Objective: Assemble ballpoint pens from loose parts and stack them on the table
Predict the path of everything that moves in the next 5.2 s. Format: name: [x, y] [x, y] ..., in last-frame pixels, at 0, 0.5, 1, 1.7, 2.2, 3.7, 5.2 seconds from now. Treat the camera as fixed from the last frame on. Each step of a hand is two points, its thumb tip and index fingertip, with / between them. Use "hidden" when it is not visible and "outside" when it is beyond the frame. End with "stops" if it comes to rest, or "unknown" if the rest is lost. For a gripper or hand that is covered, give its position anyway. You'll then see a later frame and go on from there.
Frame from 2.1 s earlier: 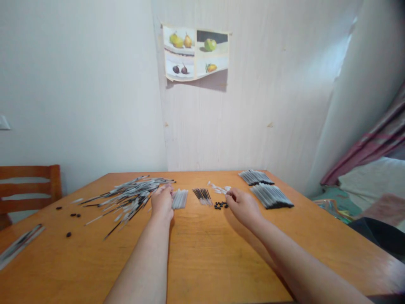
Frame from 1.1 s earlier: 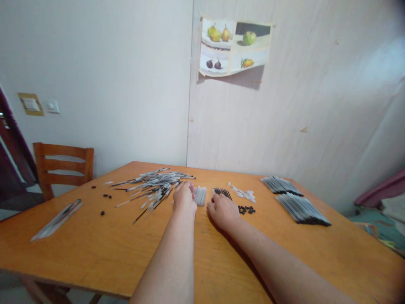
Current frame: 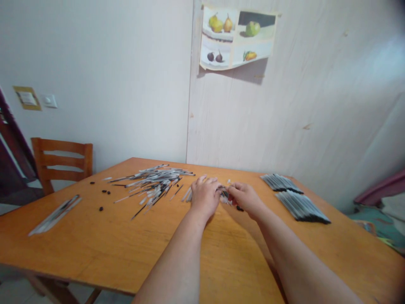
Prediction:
translucent pen barrel: [219, 189] [210, 180] [209, 181] [215, 186] [215, 183] [223, 195] [222, 196]
black ink refill: hidden hidden [230, 195] [222, 188] [224, 180] [241, 182] hidden
left hand: [221, 191]/[225, 189] [213, 183]/[214, 182] [212, 183]/[214, 182] [221, 181]/[221, 181] [218, 179]/[217, 178] [232, 196]/[234, 195] [229, 190]/[230, 191]
right hand: [228, 187]/[229, 195] [235, 200]/[236, 201] [234, 202]/[236, 203] [229, 195]/[230, 197] [231, 179]/[233, 179] [254, 170]/[257, 171] [258, 199]/[258, 202]

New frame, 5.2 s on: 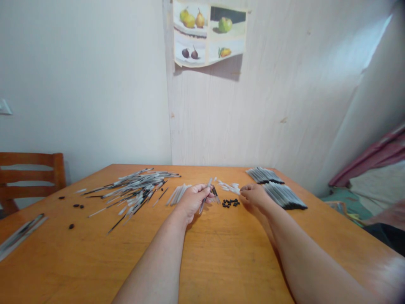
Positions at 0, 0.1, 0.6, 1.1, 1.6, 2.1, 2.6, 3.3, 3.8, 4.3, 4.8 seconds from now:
translucent pen barrel: [206, 197] [206, 197] [206, 197] [206, 198] [215, 199] [216, 200] stops
small black end plug: hidden hidden hidden [239, 201] [232, 189] [228, 191] stops
left hand: [212, 189]/[214, 191] [212, 190]/[214, 191] [214, 190]/[214, 193] [213, 190]/[214, 194] [221, 200]/[222, 202] [222, 205]/[224, 205] [222, 205]/[223, 207] [223, 206]/[224, 207] [224, 204]/[224, 206] [225, 206]/[224, 208] [224, 203]/[224, 206]
right hand: [243, 195]/[242, 197] [243, 199]/[242, 201] [242, 207]/[242, 205] [243, 207]/[243, 205] [234, 195]/[234, 192] [231, 194]/[230, 192] [231, 195]/[230, 193] [230, 196]/[229, 194] [229, 195]/[228, 195] [226, 191]/[234, 201] [226, 190]/[232, 198]

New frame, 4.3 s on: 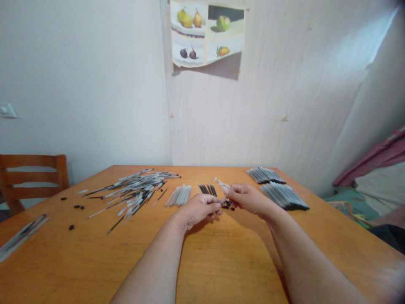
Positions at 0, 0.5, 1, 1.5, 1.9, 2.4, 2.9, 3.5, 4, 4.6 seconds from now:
translucent pen barrel: [217, 202] [217, 202] [216, 202] [216, 202] [215, 202] [215, 202] [217, 202] [216, 199] [216, 200] [210, 190]
small black end plug: [228, 195] [226, 193] [225, 191] [224, 189] [223, 188] [225, 186] [227, 186] [226, 185] [226, 185] [215, 175]
left hand: [223, 207]/[223, 209] [222, 204]/[223, 207] [222, 202]/[223, 206] [222, 201]/[222, 206] [222, 200]/[222, 205] [222, 200]/[220, 205] [221, 196]/[222, 206] [221, 198]/[219, 202] [221, 200]/[219, 206] [213, 192]/[213, 196]
right hand: [224, 192]/[233, 202] [225, 191]/[230, 199] [224, 190]/[229, 198] [225, 188]/[227, 197] [225, 185]/[225, 194] [226, 185]/[228, 191] [228, 182]/[230, 188] [226, 181]/[229, 188] [226, 181]/[229, 188] [243, 181]/[241, 182]

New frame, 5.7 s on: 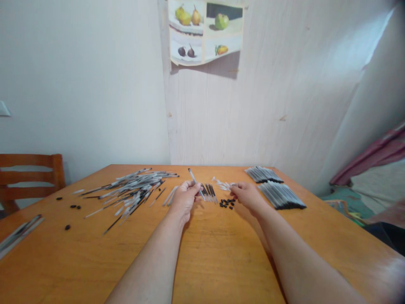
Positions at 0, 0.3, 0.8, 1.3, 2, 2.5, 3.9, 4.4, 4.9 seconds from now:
translucent pen barrel: [196, 184] [192, 184] [195, 185] [197, 186] [197, 185] [197, 184] [201, 183] [208, 184] [208, 182]
small black end plug: [189, 170] [178, 172] [181, 173] [183, 175] [184, 173] [183, 173] [186, 177] hidden hidden
clear pen cap: [230, 187] [213, 199] [210, 199] [210, 196] [211, 194] [211, 193] [216, 190] [196, 178] [199, 171]
left hand: [202, 184]/[200, 186] [196, 180]/[194, 184] [200, 181]/[197, 185] [203, 183]/[200, 186] [205, 182]/[201, 186] [205, 182]/[202, 185] [199, 179]/[195, 182] [209, 189]/[210, 183] [208, 192]/[209, 178]
right hand: [231, 189]/[231, 195] [214, 195]/[213, 201] [212, 197]/[213, 202] [210, 197]/[213, 201] [213, 197]/[215, 200] [213, 195]/[216, 200] [217, 195]/[216, 194] [217, 183]/[218, 194] [217, 192]/[219, 199]

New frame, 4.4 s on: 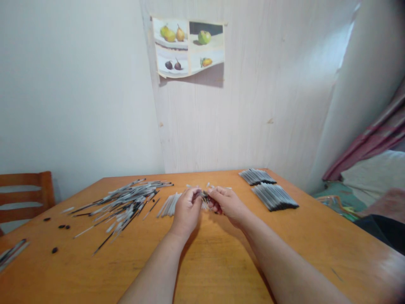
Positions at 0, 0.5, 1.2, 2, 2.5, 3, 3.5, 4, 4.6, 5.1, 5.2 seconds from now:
translucent pen barrel: [200, 193] [201, 190] [243, 182] hidden hidden [259, 198] hidden hidden hidden hidden hidden
clear pen cap: [189, 187] [192, 179] [235, 174] hidden hidden hidden hidden hidden hidden hidden hidden
left hand: [202, 197]/[203, 191] [201, 200]/[202, 185] [198, 198]/[197, 185] [197, 198]/[196, 187] [197, 198]/[197, 187] [190, 194]/[192, 186] [168, 190]/[168, 184] [159, 194]/[157, 190] stops
right hand: [209, 191]/[211, 201] [211, 199]/[213, 206] [248, 186]/[247, 187] [247, 186]/[249, 185] unknown

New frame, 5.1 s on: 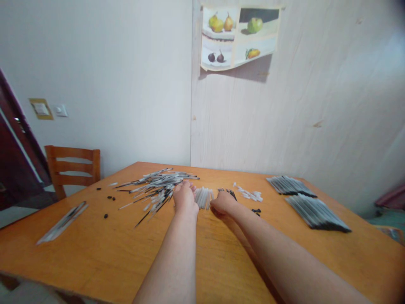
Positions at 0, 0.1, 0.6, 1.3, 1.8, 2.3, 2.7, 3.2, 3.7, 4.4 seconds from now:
translucent pen barrel: [211, 197] [211, 197] [221, 190] [214, 183] [213, 184] [220, 191] [234, 197] [242, 206] [244, 207] [238, 207]
black ink refill: hidden hidden hidden [234, 197] [233, 197] [244, 192] [262, 188] [269, 183] [258, 191] hidden
left hand: [190, 182]/[189, 180] [191, 182]/[190, 181] [217, 195]/[224, 185] [215, 187]/[216, 186] [215, 186]/[217, 186] [225, 191]/[226, 191] [239, 203]/[241, 203] [247, 213]/[248, 213] [248, 214]/[249, 213] [244, 209]/[244, 207]

